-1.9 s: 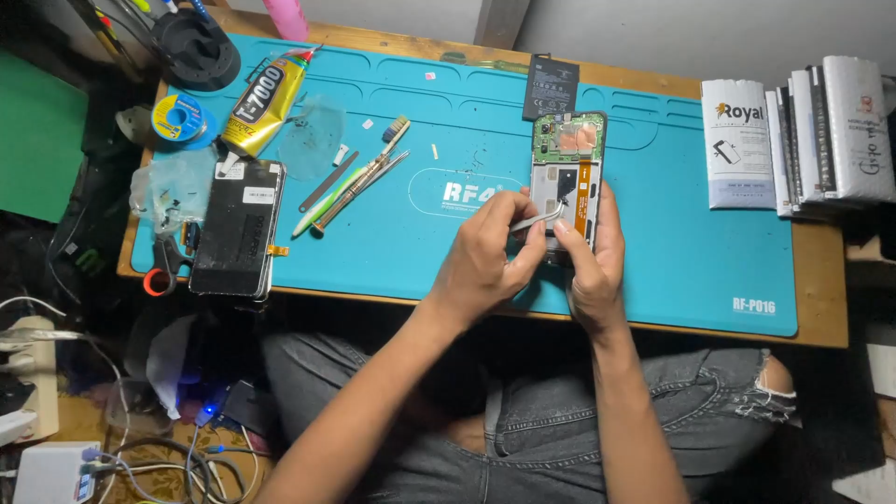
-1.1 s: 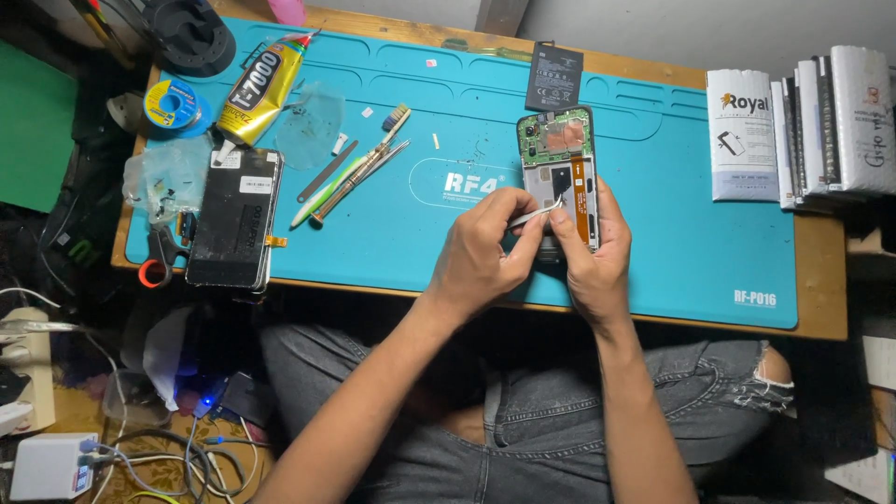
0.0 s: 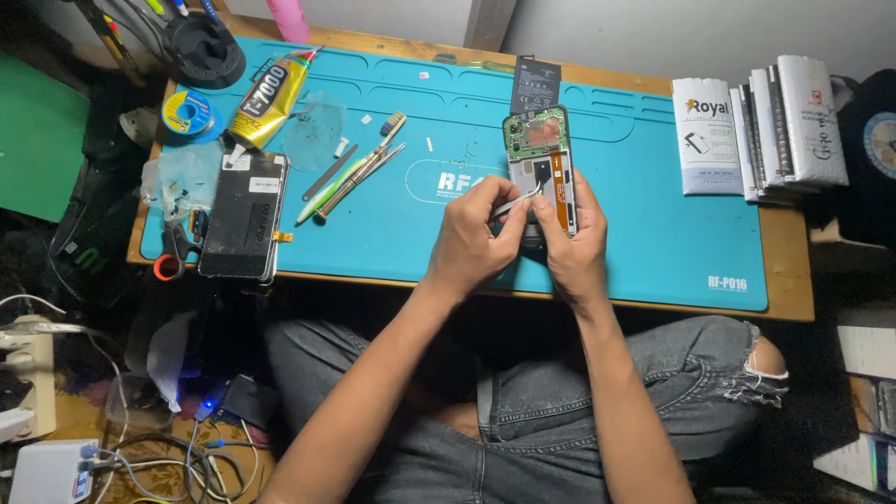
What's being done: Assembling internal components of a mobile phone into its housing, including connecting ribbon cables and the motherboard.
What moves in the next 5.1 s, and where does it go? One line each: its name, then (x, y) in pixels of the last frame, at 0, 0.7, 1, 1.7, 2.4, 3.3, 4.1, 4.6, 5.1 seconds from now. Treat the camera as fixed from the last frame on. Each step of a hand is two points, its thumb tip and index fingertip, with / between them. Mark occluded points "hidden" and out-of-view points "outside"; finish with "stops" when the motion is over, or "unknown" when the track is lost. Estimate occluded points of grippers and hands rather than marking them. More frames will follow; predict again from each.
curved metal tweezers: (514, 203) (510, 202) (510, 204) (490, 212) (512, 204) (510, 203) (400, 191) (390, 203) (390, 203)
left hand: (525, 203)/(516, 208) (521, 203)/(512, 210) (523, 204)/(512, 210) (520, 192)/(518, 197) (541, 195)/(533, 197) (535, 193)/(530, 197) (416, 185)/(413, 179) (544, 196)/(537, 183) (536, 181)/(531, 182)
right hand: (534, 202)/(549, 163) (539, 195)/(560, 152) (535, 203)/(559, 157) (587, 180)/(579, 181) (540, 200)/(551, 183) (539, 190)/(546, 180) (526, 201)/(581, 145) (532, 205)/(594, 157) (527, 206)/(581, 164)

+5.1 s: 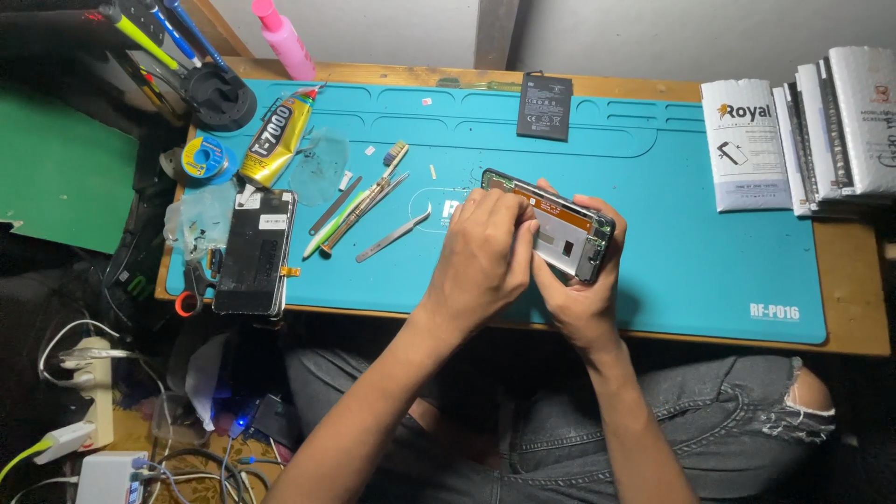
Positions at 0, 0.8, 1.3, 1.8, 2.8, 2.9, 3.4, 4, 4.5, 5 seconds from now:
opened phone housing with green motherboard: (550, 225) (564, 219) (556, 221) (559, 214) (546, 250) (546, 244) (561, 235) (555, 226) (556, 225) (563, 224)
curved metal tweezers: (393, 237) (393, 237) (393, 237) (393, 237) (393, 237) (405, 231) (535, 247) (529, 247) stops
left hand: (535, 220)/(530, 220) (436, 196)/(440, 204) (161, 238)/(163, 247) (212, 230)/(217, 233) (431, 229)/(414, 201) (417, 234)/(405, 220) (539, 254)/(526, 248) (532, 251)/(516, 253) stops
right hand: (528, 245)/(582, 202) (539, 240)/(607, 192) (543, 257)/(582, 192) (544, 253)/(598, 183) (547, 253)/(558, 187) (545, 250)/(561, 182) (559, 243)/(586, 176) (552, 241)/(582, 172) (552, 240)/(590, 175) (555, 242)/(596, 175)

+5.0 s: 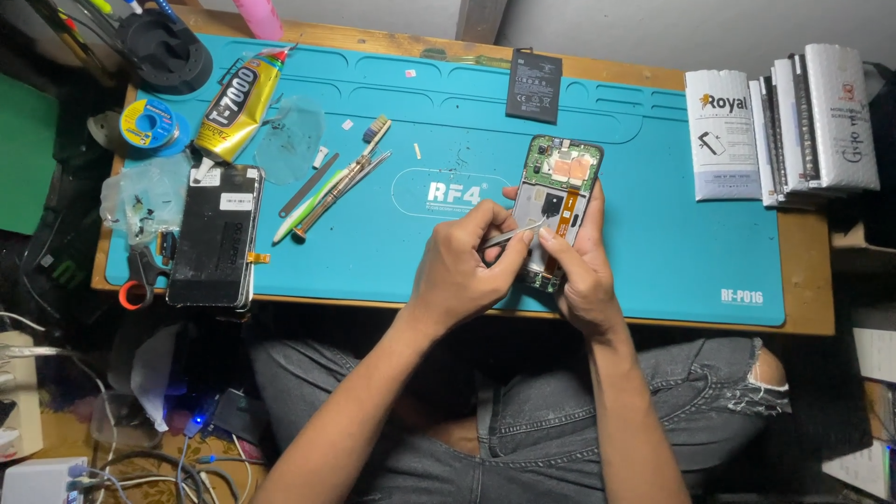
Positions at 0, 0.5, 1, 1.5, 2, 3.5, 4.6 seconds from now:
right hand: (546, 229)/(587, 160) (543, 230)/(589, 160) (543, 230)/(590, 162) (542, 229)/(589, 161) (546, 229)/(581, 159) (537, 220)/(565, 155) (537, 226)/(545, 174)

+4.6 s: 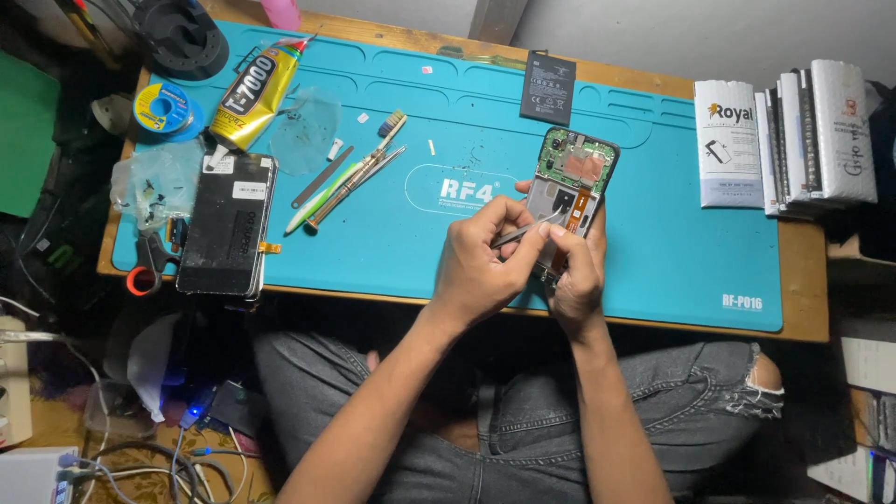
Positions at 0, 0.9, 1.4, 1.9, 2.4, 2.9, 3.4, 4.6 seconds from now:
curved metal tweezers: (524, 230) (521, 228) (523, 224) (523, 223) (524, 227) (518, 221) (455, 206) (348, 157)
left hand: (543, 228)/(532, 238) (541, 225)/(528, 236) (547, 221)/(534, 231) (545, 218)/(531, 230) (545, 223)/(532, 233) (541, 213)/(527, 226) (475, 196)/(472, 205) (682, 390)/(702, 463)
right hand: (553, 224)/(562, 173) (594, 210)/(566, 178) (565, 206)/(550, 206) (553, 202)/(546, 215) (595, 205)/(556, 178) (556, 221)/(541, 193) (616, 197)/(562, 168) (631, 200)/(571, 164)

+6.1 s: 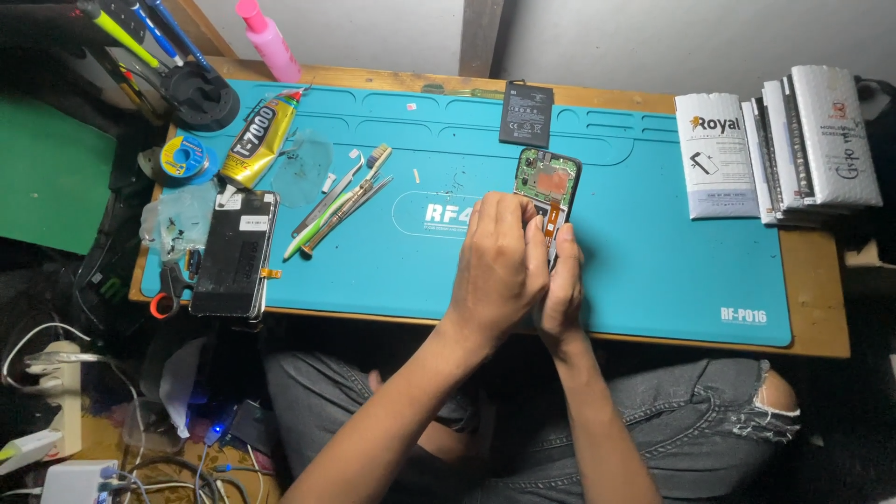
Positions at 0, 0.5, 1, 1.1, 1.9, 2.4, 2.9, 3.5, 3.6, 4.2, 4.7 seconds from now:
opened phone housing with green motherboard: (542, 213) (538, 209) (560, 216) (560, 216) (555, 215) (556, 219) (556, 217) (558, 221) (557, 220) (556, 234) (558, 235)
left hand: (535, 222)/(536, 225) (531, 220)/(531, 220) (555, 230)/(558, 224) (559, 229)/(558, 225) (545, 227)/(542, 233) (552, 228)/(549, 224) (547, 226)/(542, 232) (542, 225)/(543, 234) (545, 226)/(542, 235) (560, 243)/(548, 230) (553, 238)/(547, 238)
right hand: (529, 246)/(568, 230) (535, 242)/(556, 218) (577, 245)/(560, 205) (585, 246)/(561, 206) (573, 227)/(543, 198) (578, 247)/(553, 208) (571, 247)/(562, 199) (573, 240)/(548, 201) (582, 252)/(556, 217) (622, 252)/(560, 192) (629, 262)/(593, 181)

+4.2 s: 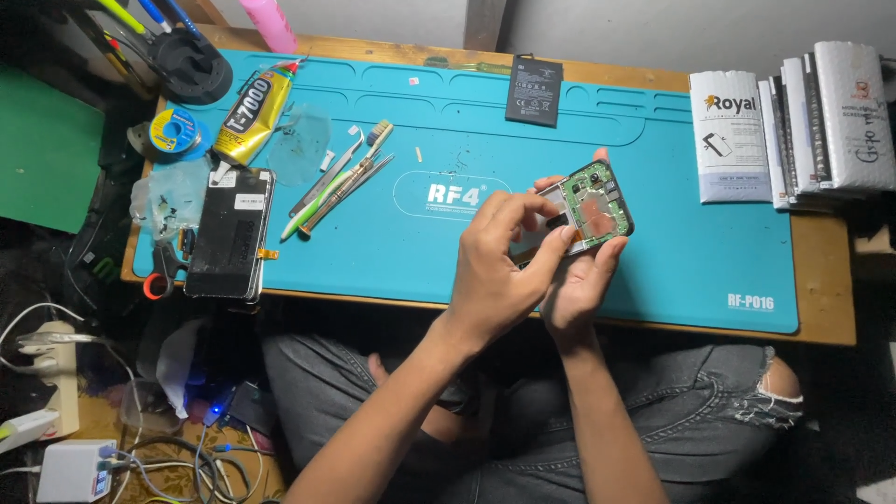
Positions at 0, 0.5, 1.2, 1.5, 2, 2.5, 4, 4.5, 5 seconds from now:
opened phone housing with green motherboard: (567, 218) (568, 220) (568, 227) (563, 229) (564, 234) (557, 231) (535, 229) stops
left hand: (571, 228)/(559, 214) (564, 223)/(558, 223) (559, 220)/(555, 226) (552, 228)/(552, 232) (561, 241)/(556, 224) (549, 226)/(547, 231) (528, 224)/(524, 234) (516, 218)/(517, 229) (514, 218)/(510, 226)
right hand: (638, 239)/(572, 174) (644, 249)/(607, 163) (622, 262)/(619, 176) (613, 267)/(623, 182) (607, 276)/(626, 187) (593, 282)/(621, 195) (541, 289)/(594, 202) stops

